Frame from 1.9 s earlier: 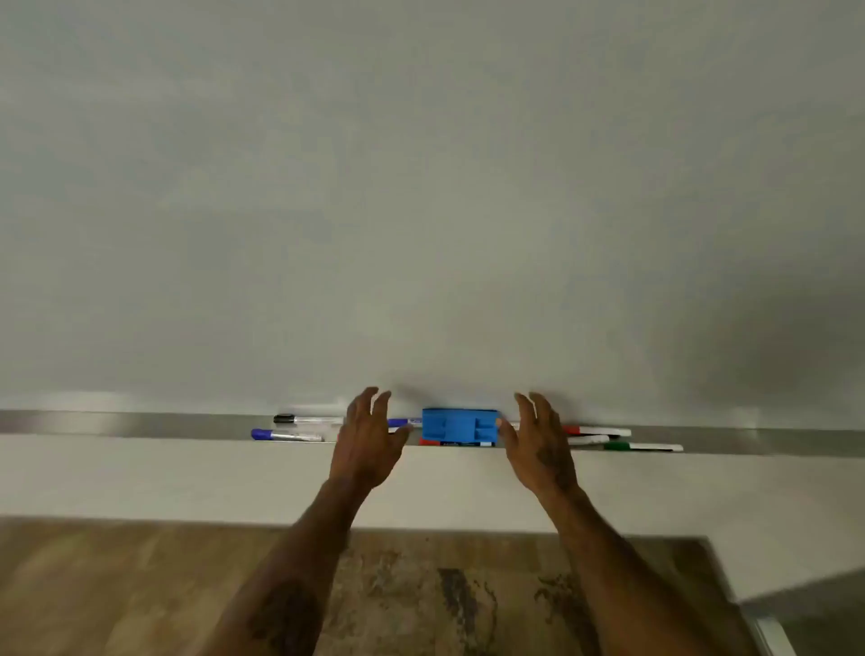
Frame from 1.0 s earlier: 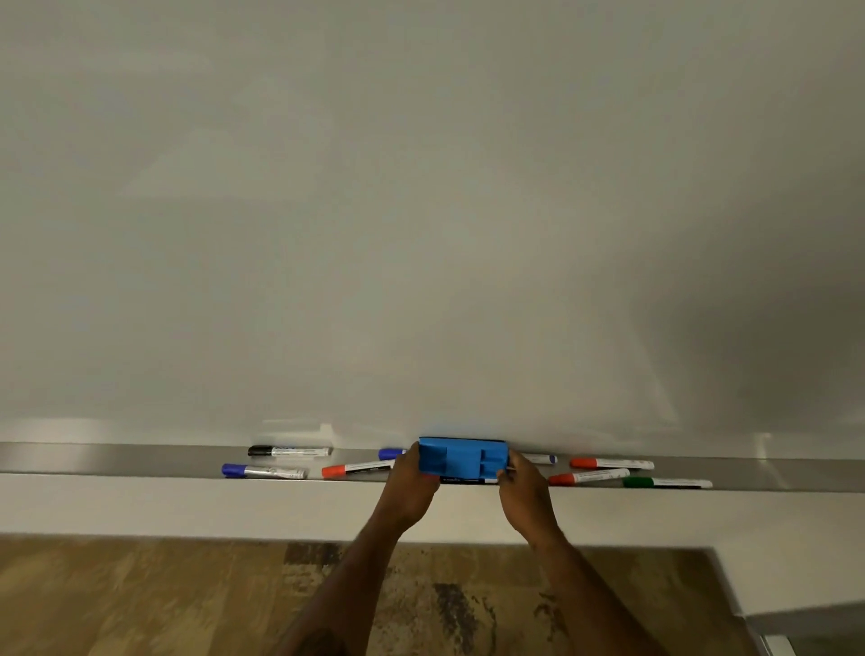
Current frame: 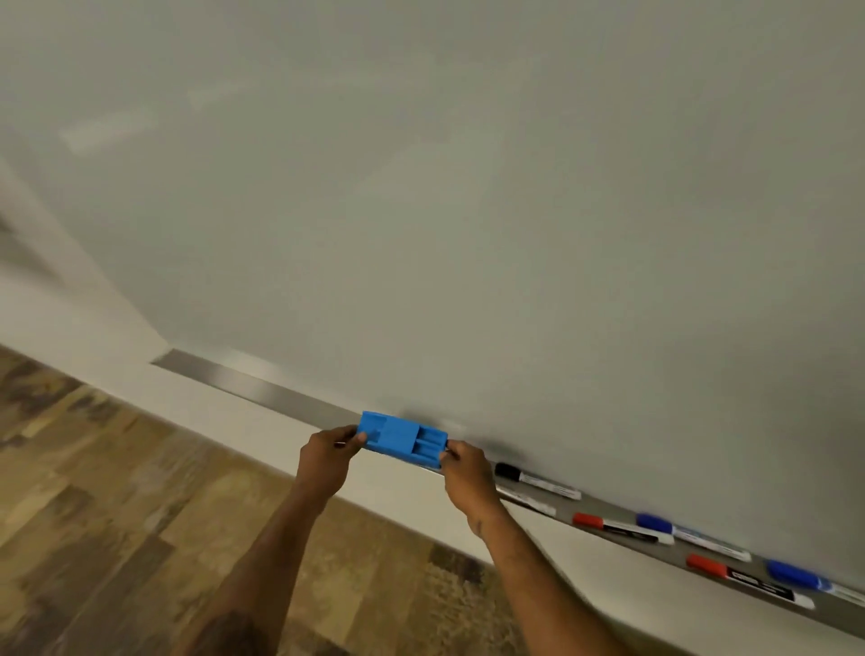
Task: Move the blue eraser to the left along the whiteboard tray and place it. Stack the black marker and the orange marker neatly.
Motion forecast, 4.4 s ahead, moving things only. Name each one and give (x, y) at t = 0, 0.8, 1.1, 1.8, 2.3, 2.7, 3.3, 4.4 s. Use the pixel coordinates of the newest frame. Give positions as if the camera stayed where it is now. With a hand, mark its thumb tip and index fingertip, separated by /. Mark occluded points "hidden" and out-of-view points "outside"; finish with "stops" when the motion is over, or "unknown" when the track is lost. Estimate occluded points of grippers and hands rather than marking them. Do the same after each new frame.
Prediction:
blue whiteboard eraser: (403, 440) (364, 426) stops
black-capped marker: (538, 482) (538, 482) (538, 482) (538, 482) (515, 501) (483, 519) (420, 512) (498, 475)
blue-capped marker: (518, 499) (518, 499) (518, 499) (518, 499) (506, 497) (464, 519) (398, 513) (488, 482)
orange-capped marker: (623, 529) (623, 529) (623, 529) (623, 529) (612, 536) (544, 492) (485, 461) (490, 462)
left hand: (362, 433)/(356, 427) (336, 425)/(327, 418) (337, 425)/(317, 418) (545, 531)/(546, 487) (526, 514)/(522, 500) (469, 540)/(491, 519) (397, 524)/(426, 511) (456, 467)/(447, 462)
right hand: (445, 453)/(435, 453) (388, 444)/(382, 442) (394, 447)/(384, 448) (606, 561)/(606, 518) (622, 576)/(618, 550) (553, 501)/(549, 495) (498, 476)/(493, 468) (522, 480)/(525, 480)

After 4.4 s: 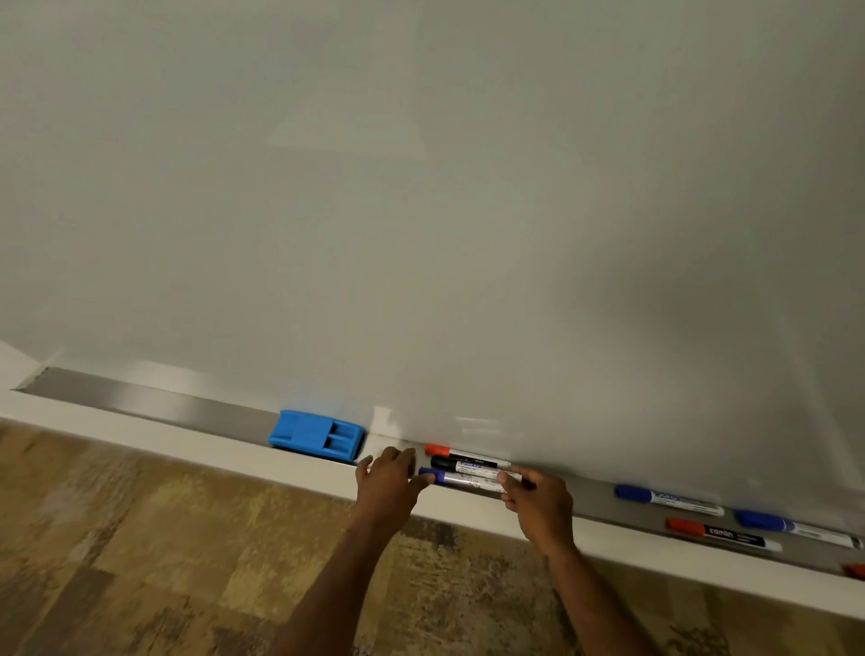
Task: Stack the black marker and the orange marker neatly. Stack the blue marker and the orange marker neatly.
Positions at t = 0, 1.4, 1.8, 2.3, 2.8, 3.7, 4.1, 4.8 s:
black-capped marker: (476, 471) (453, 464) stops
blue-capped marker: (669, 500) (669, 500) (669, 500) (663, 503) (619, 499) (526, 553) (491, 540) (519, 526)
orange-capped marker: (723, 536) (723, 536) (723, 536) (723, 536) (710, 534) (580, 485) stops
blue-capped marker: (797, 529) (797, 529) (797, 529) (770, 531) (696, 521) (569, 489) stops
left hand: (429, 469)/(417, 463) (431, 455)/(413, 455) (630, 510)/(605, 485) (652, 537)/(661, 508) (599, 524)/(615, 508) (532, 570)/(524, 555) (486, 556)/(485, 542) (505, 544)/(515, 521)
right hand: (502, 475)/(505, 472) (523, 487)/(518, 492) (733, 535)/(726, 519) (834, 555)/(820, 544) (754, 546)/(744, 538) (596, 507)/(599, 485) (586, 499)/(588, 480) (589, 507)/(594, 496)

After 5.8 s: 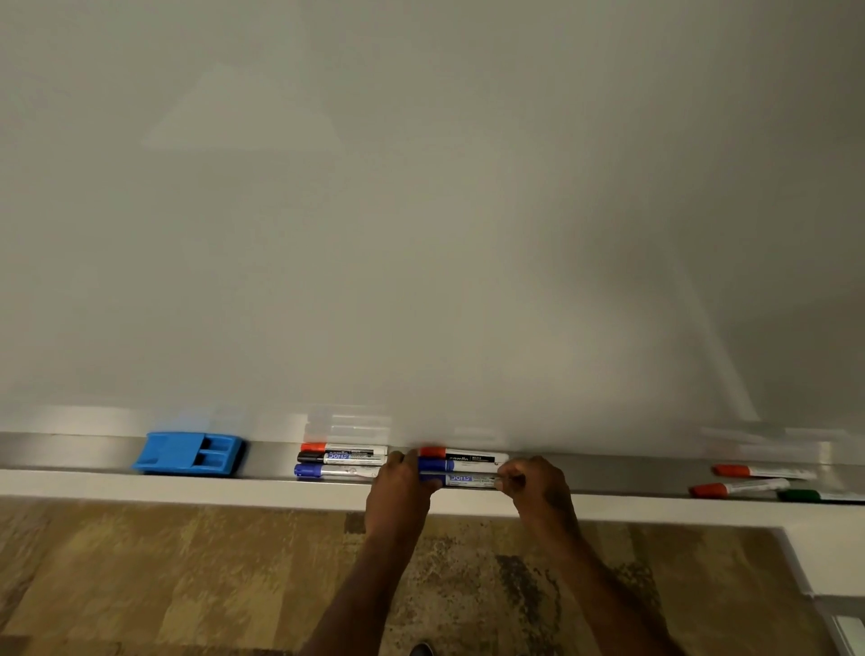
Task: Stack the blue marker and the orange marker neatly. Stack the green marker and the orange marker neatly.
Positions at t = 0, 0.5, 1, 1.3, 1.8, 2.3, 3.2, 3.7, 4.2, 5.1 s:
orange-capped marker: (764, 472) (764, 472) (764, 472) (764, 472) (782, 472) (752, 493) (574, 544) (508, 538) (544, 518) (598, 469)
orange-capped marker: (739, 487) (739, 487) (739, 487) (739, 487) (768, 489) (760, 499) (578, 549) (512, 543) (548, 525) (578, 485)
green-capped marker: (820, 496) (820, 496) (820, 496) (820, 496) (812, 497) (817, 486) (598, 457) (549, 459) (559, 458) (559, 458)
left hand: (439, 480)/(424, 455) (445, 483)/(424, 462) (523, 481)/(506, 450) (721, 525)/(699, 469) (775, 535)/(762, 478) (753, 519)/(741, 491) (593, 558)/(566, 555) (523, 564)/(498, 531) (555, 532)/(530, 491) (561, 488)/(528, 453)
right hand: (502, 480)/(501, 478) (504, 471)/(493, 470) (636, 489)/(625, 475) (864, 530)/(841, 511) (861, 514)/(839, 477) (853, 495)/(833, 474) (628, 464)/(622, 458) (572, 467)/(575, 463) (567, 496)/(559, 498) (628, 482)/(626, 475)

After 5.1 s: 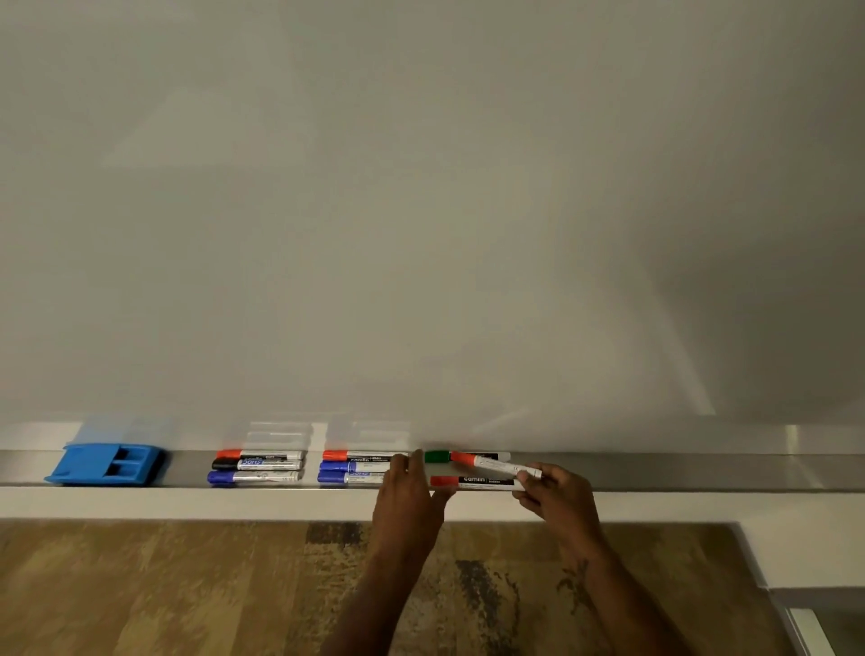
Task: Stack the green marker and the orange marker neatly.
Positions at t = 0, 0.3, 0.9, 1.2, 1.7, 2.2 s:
orange-capped marker: (496, 465) (484, 471) (475, 467) stops
left hand: (455, 484)/(428, 452) (453, 494)/(433, 472) (450, 480)/(433, 467) (454, 479)/(435, 467) (450, 475)/(431, 467) (447, 467)/(437, 463)

